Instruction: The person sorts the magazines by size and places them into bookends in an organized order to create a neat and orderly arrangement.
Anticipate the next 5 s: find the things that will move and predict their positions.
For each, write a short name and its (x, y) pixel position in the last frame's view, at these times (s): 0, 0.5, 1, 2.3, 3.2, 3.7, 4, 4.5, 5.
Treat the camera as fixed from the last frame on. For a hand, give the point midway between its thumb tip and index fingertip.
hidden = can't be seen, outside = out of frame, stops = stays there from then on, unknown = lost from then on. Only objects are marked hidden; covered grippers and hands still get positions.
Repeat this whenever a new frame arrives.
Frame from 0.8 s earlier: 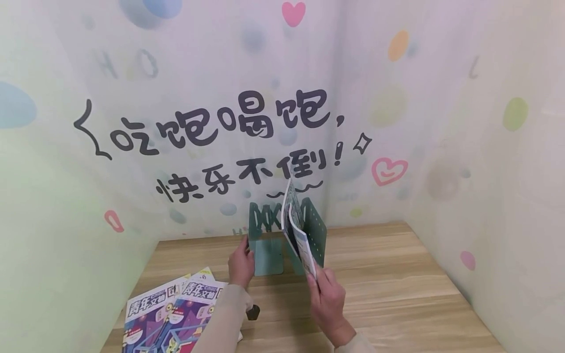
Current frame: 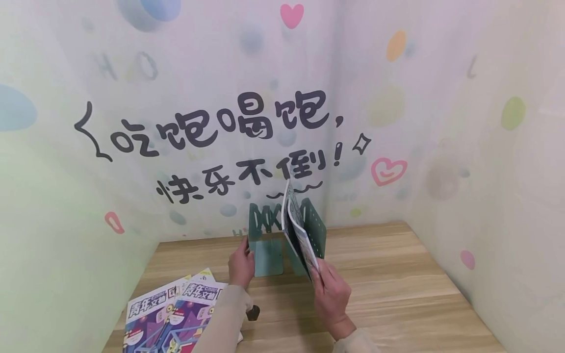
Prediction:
right hand: (313, 263) (314, 258) (315, 252) (310, 248) (308, 243) (301, 249) (301, 250) (316, 235) (319, 223)

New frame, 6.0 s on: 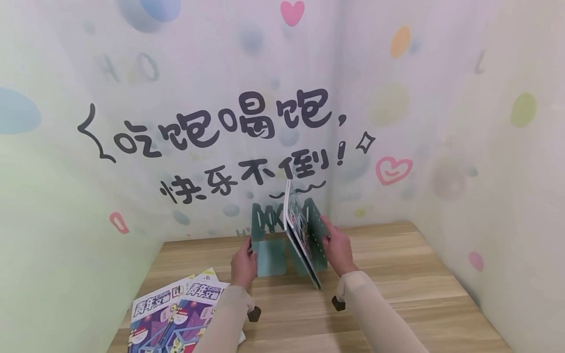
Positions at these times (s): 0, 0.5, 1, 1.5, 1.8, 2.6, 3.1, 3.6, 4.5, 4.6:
left hand: (254, 242) (255, 241) (255, 241) (256, 241) (256, 241) (245, 254) (237, 278) (229, 294) (201, 300) (200, 300)

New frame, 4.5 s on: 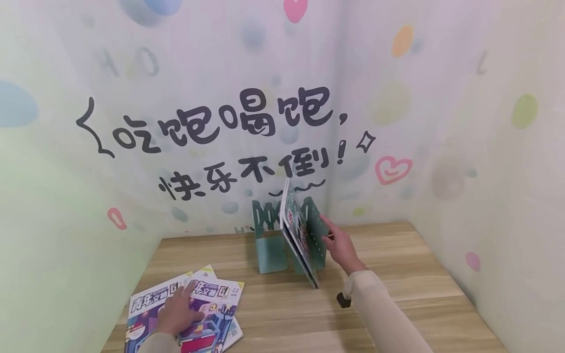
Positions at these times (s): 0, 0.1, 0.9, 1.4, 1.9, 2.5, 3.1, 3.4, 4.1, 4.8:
purple illustrated magazine: (204, 318) (204, 318) (205, 320) (207, 321) (210, 321) (223, 316) (235, 312) (243, 306) (261, 291) (267, 268)
left hand: (199, 298) (198, 297) (199, 300) (197, 301) (195, 297) (211, 289) (223, 281) (228, 276) (237, 266) (241, 252)

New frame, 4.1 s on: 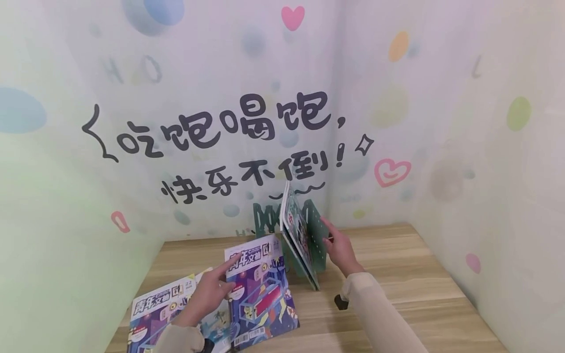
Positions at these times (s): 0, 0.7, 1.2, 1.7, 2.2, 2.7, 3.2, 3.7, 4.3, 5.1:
purple illustrated magazine: (260, 290) (267, 268) (268, 258) (269, 250) (270, 246) (272, 243) (274, 240) stops
left hand: (238, 268) (241, 253) (245, 248) (250, 246) (254, 244) (259, 242) (261, 239) (263, 236) (263, 237) (259, 246)

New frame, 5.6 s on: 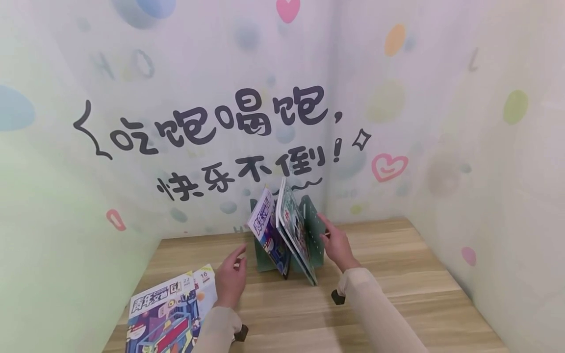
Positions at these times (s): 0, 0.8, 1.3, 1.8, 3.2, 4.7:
left hand: (245, 250) (237, 263) (227, 269) (219, 274) (185, 296) (170, 311)

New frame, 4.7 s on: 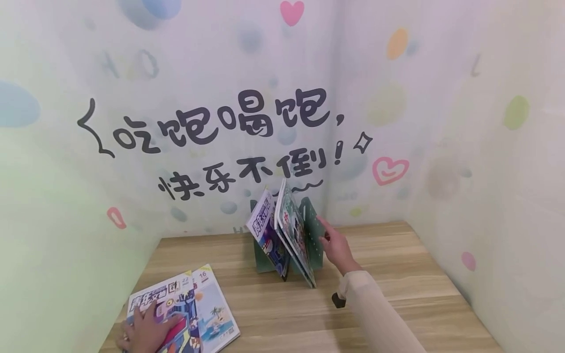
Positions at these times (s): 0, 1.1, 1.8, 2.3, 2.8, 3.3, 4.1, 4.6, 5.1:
purple illustrated magazine: (162, 322) (164, 322) (169, 319) (178, 320) (190, 320) (200, 318) (207, 315) (212, 309) (215, 306)
left hand: (168, 310) (166, 307) (162, 311) (162, 312) (169, 307) (170, 305) (177, 299) (183, 290) (188, 287)

